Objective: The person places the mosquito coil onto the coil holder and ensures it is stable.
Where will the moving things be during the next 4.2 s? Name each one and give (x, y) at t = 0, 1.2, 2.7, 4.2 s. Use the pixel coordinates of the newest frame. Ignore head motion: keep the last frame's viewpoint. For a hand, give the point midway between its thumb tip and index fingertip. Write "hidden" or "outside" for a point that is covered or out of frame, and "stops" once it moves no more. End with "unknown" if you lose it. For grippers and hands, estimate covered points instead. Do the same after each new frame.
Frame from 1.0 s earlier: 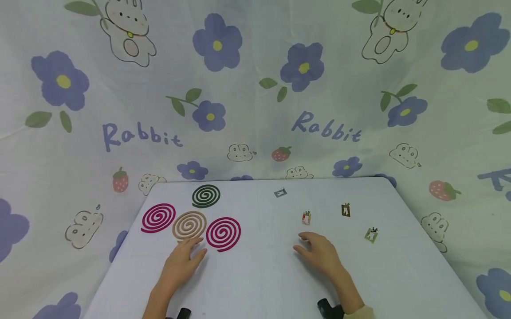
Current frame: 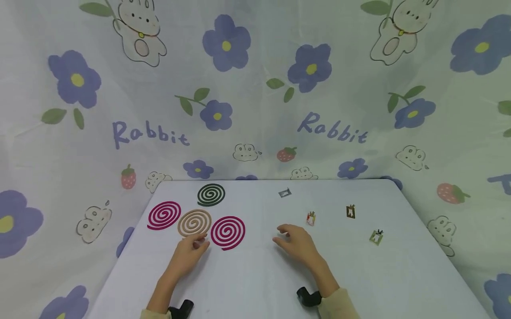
left hand: (202, 242) (201, 238) (205, 239) (215, 229)
right hand: (271, 237) (245, 235) (236, 235) (244, 226)

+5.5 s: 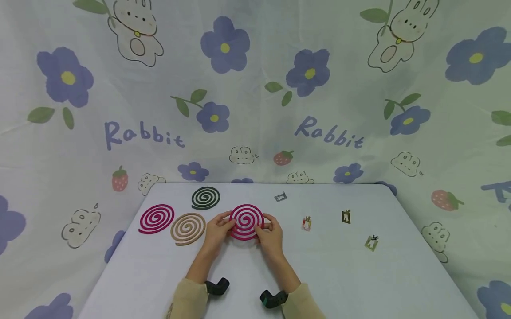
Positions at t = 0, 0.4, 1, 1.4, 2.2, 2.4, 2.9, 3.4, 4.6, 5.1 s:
magenta mosquito coil: (247, 222) (250, 220) (253, 216) (257, 213) (263, 204) (267, 199) (272, 188) (277, 177) (284, 178) (284, 183)
left hand: (229, 218) (233, 214) (237, 210) (242, 206) (251, 196) (253, 191) (259, 180) (265, 169) (273, 172) (275, 178)
right hand: (254, 222) (257, 222) (260, 219) (263, 216) (270, 205) (273, 200) (278, 190) (282, 179) (286, 182) (284, 187)

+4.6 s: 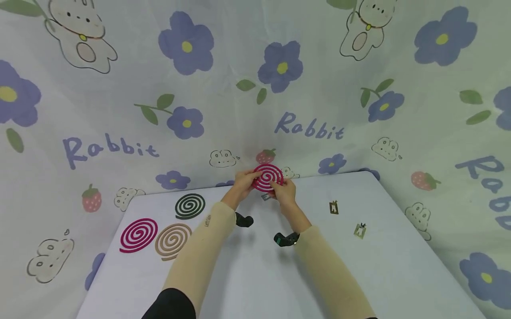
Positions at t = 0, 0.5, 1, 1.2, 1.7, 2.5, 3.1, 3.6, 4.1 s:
magenta mosquito coil: (267, 177) (269, 182) (270, 186) (270, 186) (270, 189) stops
left hand: (256, 172) (259, 177) (260, 181) (260, 183) (261, 185) (262, 187) stops
right hand: (270, 181) (268, 186) (270, 189) (270, 190) (270, 192) stops

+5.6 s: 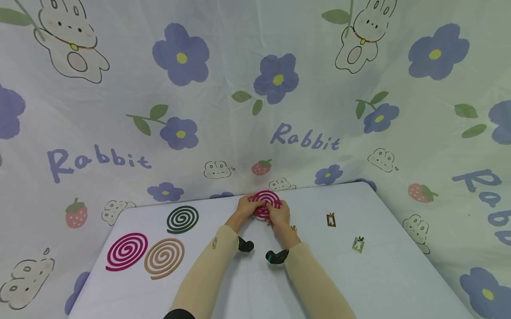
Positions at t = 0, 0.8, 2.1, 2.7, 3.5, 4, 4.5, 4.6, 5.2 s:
left hand: (256, 200) (253, 200) (243, 214) (243, 226) (230, 237) (219, 243) (203, 248) (200, 250) (176, 259)
right hand: (267, 204) (268, 205) (265, 222) (255, 234) (240, 245) (231, 251) (219, 254) (217, 255) (202, 261)

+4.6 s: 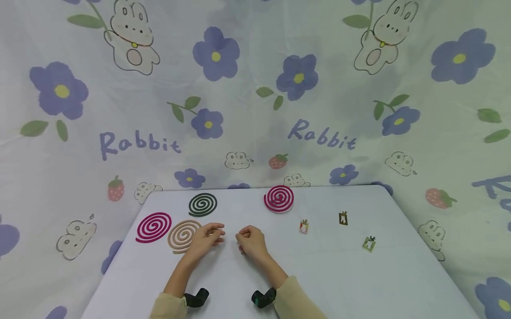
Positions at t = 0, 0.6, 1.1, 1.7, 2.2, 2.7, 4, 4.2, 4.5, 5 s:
left hand: (216, 231) (195, 238) (181, 239) (170, 235) (163, 235) (158, 235) (164, 240) (165, 239) (164, 238) (163, 232)
right hand: (232, 238) (218, 242) (209, 244) (206, 238) (199, 235) (194, 234) (191, 236) (192, 235) (192, 234) (190, 230)

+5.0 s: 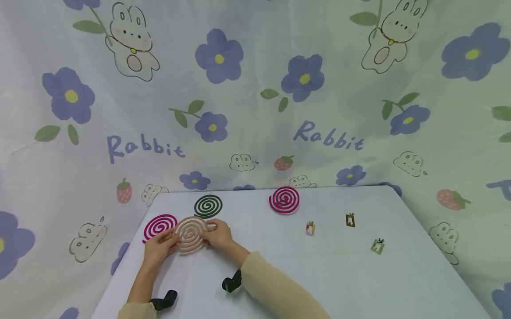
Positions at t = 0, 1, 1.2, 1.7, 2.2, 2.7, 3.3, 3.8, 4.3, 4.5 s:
beige mosquito coil: (191, 234) (194, 230) (195, 230) (199, 231) (205, 232) (213, 233) (221, 234) (225, 235) (230, 236) (232, 236)
left hand: (169, 234) (172, 231) (173, 231) (177, 232) (185, 233) (194, 234) (204, 234) (209, 237) (215, 236) (217, 236)
right hand: (196, 232) (201, 227) (202, 226) (206, 228) (209, 229) (216, 231) (222, 234) (224, 235) (229, 236) (232, 236)

